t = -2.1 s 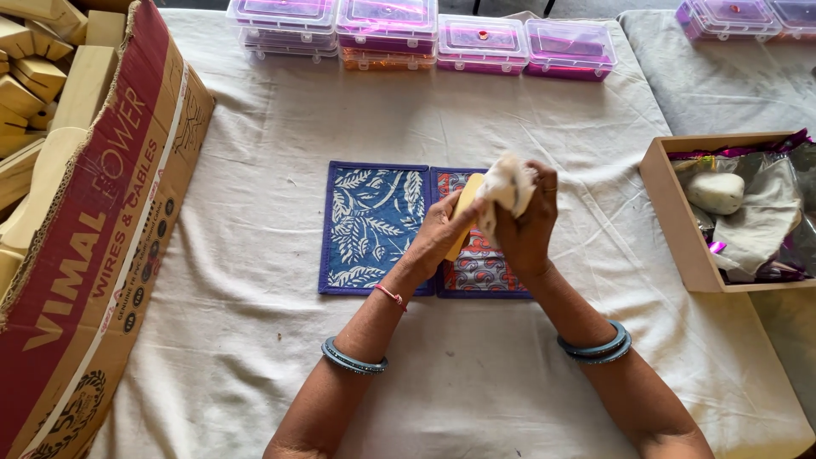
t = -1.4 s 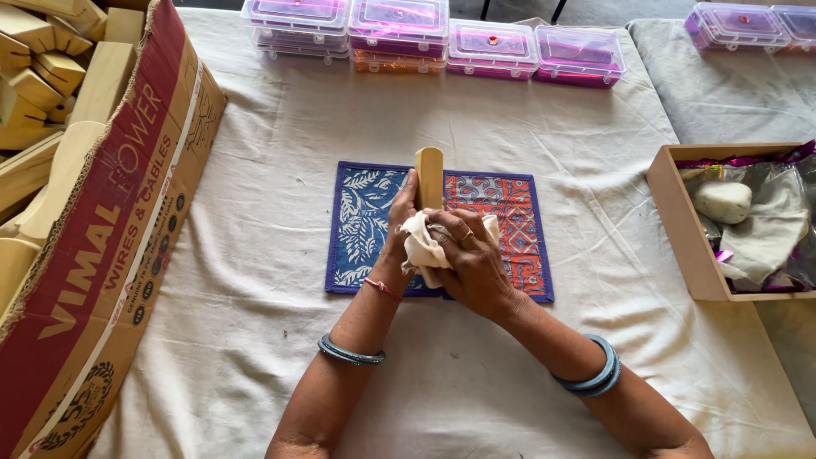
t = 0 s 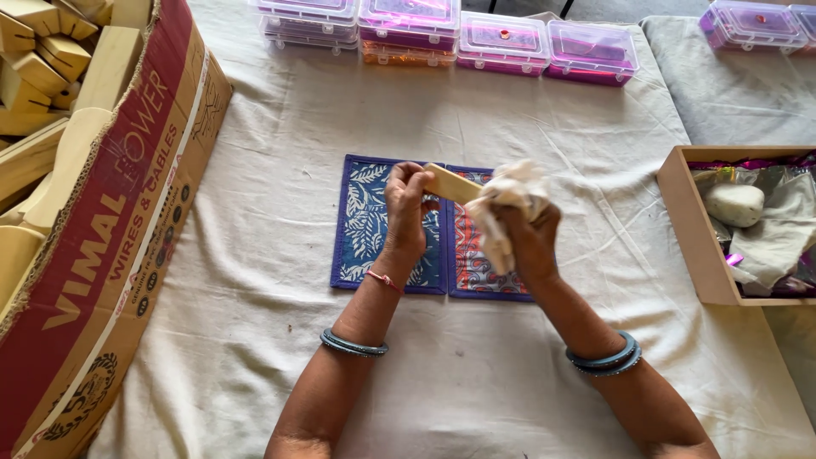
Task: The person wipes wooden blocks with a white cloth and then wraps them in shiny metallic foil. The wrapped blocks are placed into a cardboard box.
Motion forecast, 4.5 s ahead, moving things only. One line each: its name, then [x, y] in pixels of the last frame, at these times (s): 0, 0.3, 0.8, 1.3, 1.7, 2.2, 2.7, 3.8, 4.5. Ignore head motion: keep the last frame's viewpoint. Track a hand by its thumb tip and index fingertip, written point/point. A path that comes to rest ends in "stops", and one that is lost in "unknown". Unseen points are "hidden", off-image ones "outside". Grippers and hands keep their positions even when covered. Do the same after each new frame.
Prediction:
curved wooden block: [462, 189] [512, 197] [510, 167] [431, 195] [432, 202] [418, 207] stops
grooved wooden block: hidden hidden hidden hidden hidden hidden hidden outside [441, 200]
white cloth: [507, 204] [563, 188] [510, 199] [543, 182] [536, 186] [498, 210] [494, 206] [485, 218] [515, 195]
left hand: [426, 172]/[422, 167] [484, 198]/[494, 187] [490, 196]/[496, 185] [425, 204]/[425, 215] [430, 213]/[406, 201] [96, 129]/[60, 139] outside outside [423, 169]/[447, 161]
right hand: [496, 205]/[490, 202] [566, 177]/[555, 177] [514, 189]/[504, 191] [546, 171]/[539, 176] [525, 183]/[535, 177] [507, 212]/[504, 192] [500, 211]/[508, 191] [485, 228]/[492, 202] [517, 192]/[522, 179]

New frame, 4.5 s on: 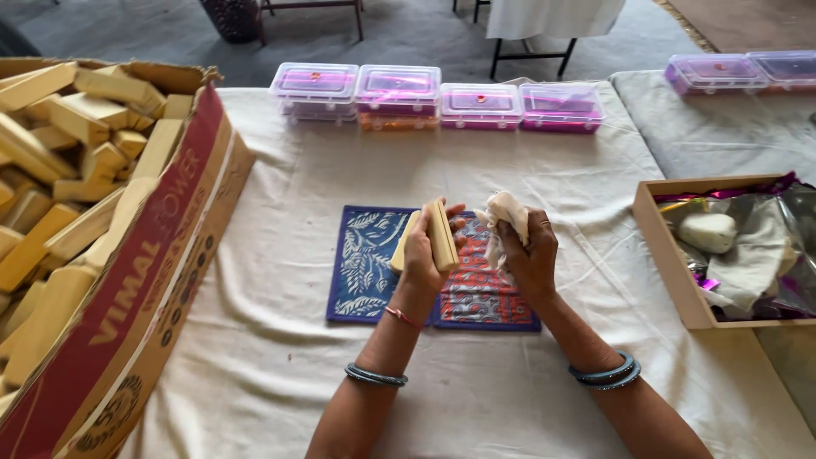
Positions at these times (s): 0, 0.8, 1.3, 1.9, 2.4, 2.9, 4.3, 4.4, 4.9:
grooved wooden block: [440, 235] [475, 255] [481, 261] [480, 257] [479, 229] [501, 245] [477, 241] [481, 236] [480, 235]
white cloth: [504, 226] [474, 213] [480, 227] [492, 225] [474, 256] [540, 222] [467, 274] stops
left hand: [422, 207]/[444, 199] [466, 222]/[491, 216] [475, 227]/[497, 215] [467, 220]/[495, 216] [462, 213]/[495, 213] [492, 228]/[509, 230] [433, 214]/[483, 208] stops
right hand: [505, 223]/[509, 212] [479, 223]/[484, 204] [481, 237]/[488, 216] [488, 232]/[496, 219] [465, 264]/[487, 234] [527, 225]/[534, 214] [468, 290]/[464, 264] [470, 283]/[468, 259] [473, 280]/[466, 254]

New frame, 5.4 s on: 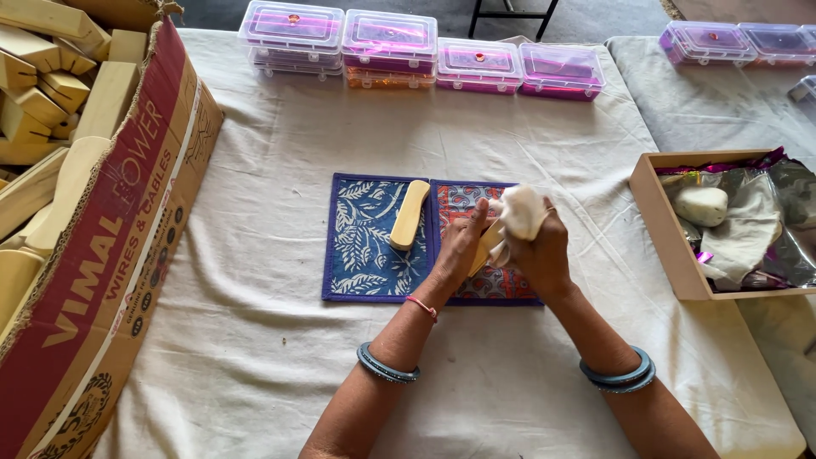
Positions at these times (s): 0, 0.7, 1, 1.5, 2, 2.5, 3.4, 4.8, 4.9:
grooved wooden block: [486, 245] [476, 237] [457, 211] [451, 206] [467, 218] [477, 209] [475, 230] [497, 248] [497, 250]
white cloth: [519, 215] [494, 227] [463, 259] [479, 251] [494, 254] [481, 236] [514, 219] [529, 214] [530, 213]
left hand: [480, 201]/[499, 229] [467, 194]/[495, 201] [435, 184]/[468, 190] [437, 188]/[436, 169] [461, 198]/[467, 191] [472, 208]/[486, 197] [467, 199]/[479, 200] [516, 237]/[518, 232] [516, 235]/[516, 234]
right hand: [505, 222]/[517, 205] [478, 241]/[502, 193] [458, 277]/[450, 246] [460, 266]/[469, 231] [485, 256]/[495, 235] [472, 247]/[478, 218] [500, 223]/[508, 205] [519, 211]/[519, 210] [519, 209]/[520, 210]

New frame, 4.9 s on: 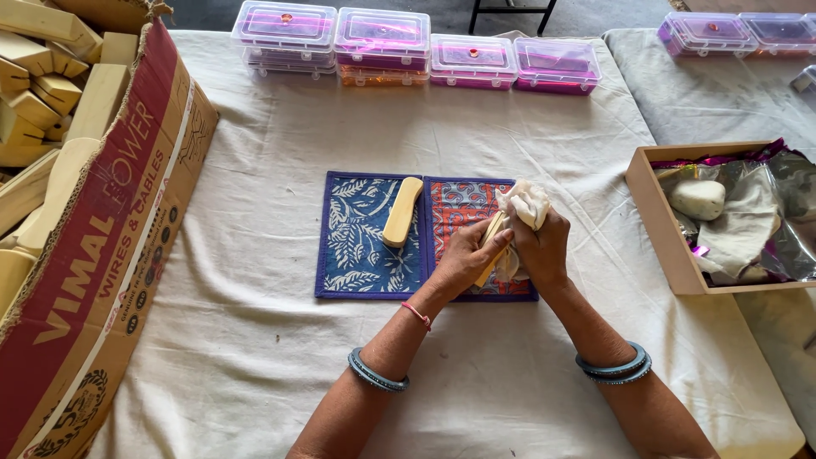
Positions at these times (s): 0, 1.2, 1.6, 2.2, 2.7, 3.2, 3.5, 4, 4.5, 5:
curved wooden block: [402, 212] [402, 212] [402, 212] [402, 212] [402, 212] [402, 212] [402, 212] [402, 212] [381, 203] [354, 208]
grooved wooden block: [492, 247] [478, 242] [463, 219] [474, 248] [466, 216] [457, 200] [446, 203] [456, 210] [446, 223] [452, 219]
white cloth: [524, 210] [505, 220] [462, 259] [498, 226] [469, 252] [514, 226] [549, 210] [547, 211] stops
left hand: [510, 232]/[512, 232] [476, 208]/[496, 212] [449, 196]/[466, 205] [473, 210]/[493, 212] [450, 194]/[476, 209] [474, 197]/[461, 188] [469, 206]/[443, 198] [470, 209]/[448, 203] [385, 214]/[381, 181] [465, 249]/[442, 215]
right hand: [513, 206]/[515, 207] [502, 223]/[512, 202] [447, 277]/[454, 249] [489, 234]/[504, 209] [453, 271]/[464, 238] [500, 226]/[518, 207] [537, 204]/[554, 197] [531, 206]/[548, 206] stops

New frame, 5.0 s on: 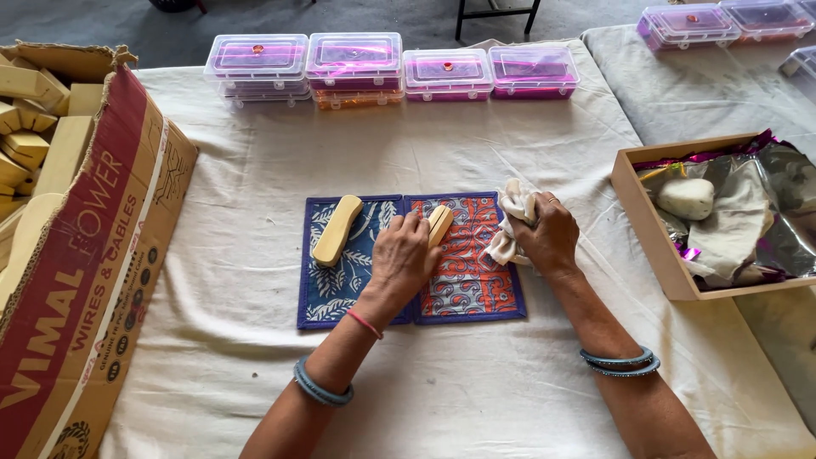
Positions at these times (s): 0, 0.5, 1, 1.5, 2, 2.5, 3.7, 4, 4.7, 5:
grooved wooden block: [433, 229] [416, 229] [419, 222] [419, 222] [423, 229] [421, 225] [428, 203] [427, 207] stops
white cloth: [513, 219] [510, 219] [509, 219] [556, 257] [583, 301] stops
left hand: [447, 260]/[422, 228] [400, 236]/[410, 212] [407, 236]/[411, 212] [406, 234]/[408, 211] [408, 240]/[414, 216] [407, 238]/[405, 211] outside outside outside outside
right hand: [505, 212]/[526, 211] [506, 213]/[523, 211] [506, 213]/[525, 207] [560, 257]/[577, 233] [497, 267]/[508, 223] [428, 238]/[427, 203] [440, 213]/[449, 195] [442, 219]/[449, 200] stops

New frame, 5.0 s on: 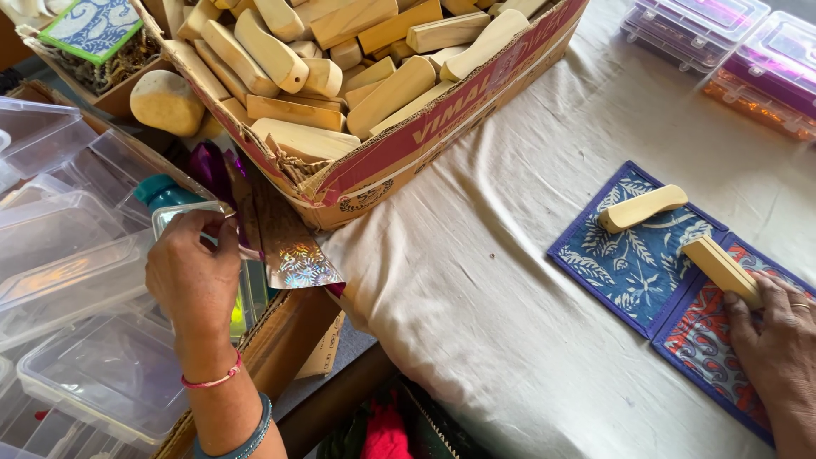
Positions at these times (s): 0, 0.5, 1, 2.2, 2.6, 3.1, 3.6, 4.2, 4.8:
purple and silver foil sheet: [217, 176] [209, 182] [100, 180] [624, 230] [626, 257] [669, 285] [750, 302] [726, 298] [712, 299]
left hand: [234, 220]/[222, 220] [178, 191]/[174, 201] [129, 318]/[135, 297] [683, 304]/[676, 298] [704, 352]/[705, 298] [630, 242]/[637, 218] [645, 269]/[663, 253] [654, 232]/[667, 230] [694, 310]/[676, 268]
right hand: [732, 296]/[762, 290] [731, 297]/[762, 286] [730, 295]/[762, 284] [653, 326]/[702, 273] [714, 303]/[711, 290] [721, 327]/[720, 302] [782, 333]/outside [723, 340]/[783, 319] [729, 340]/[768, 322]

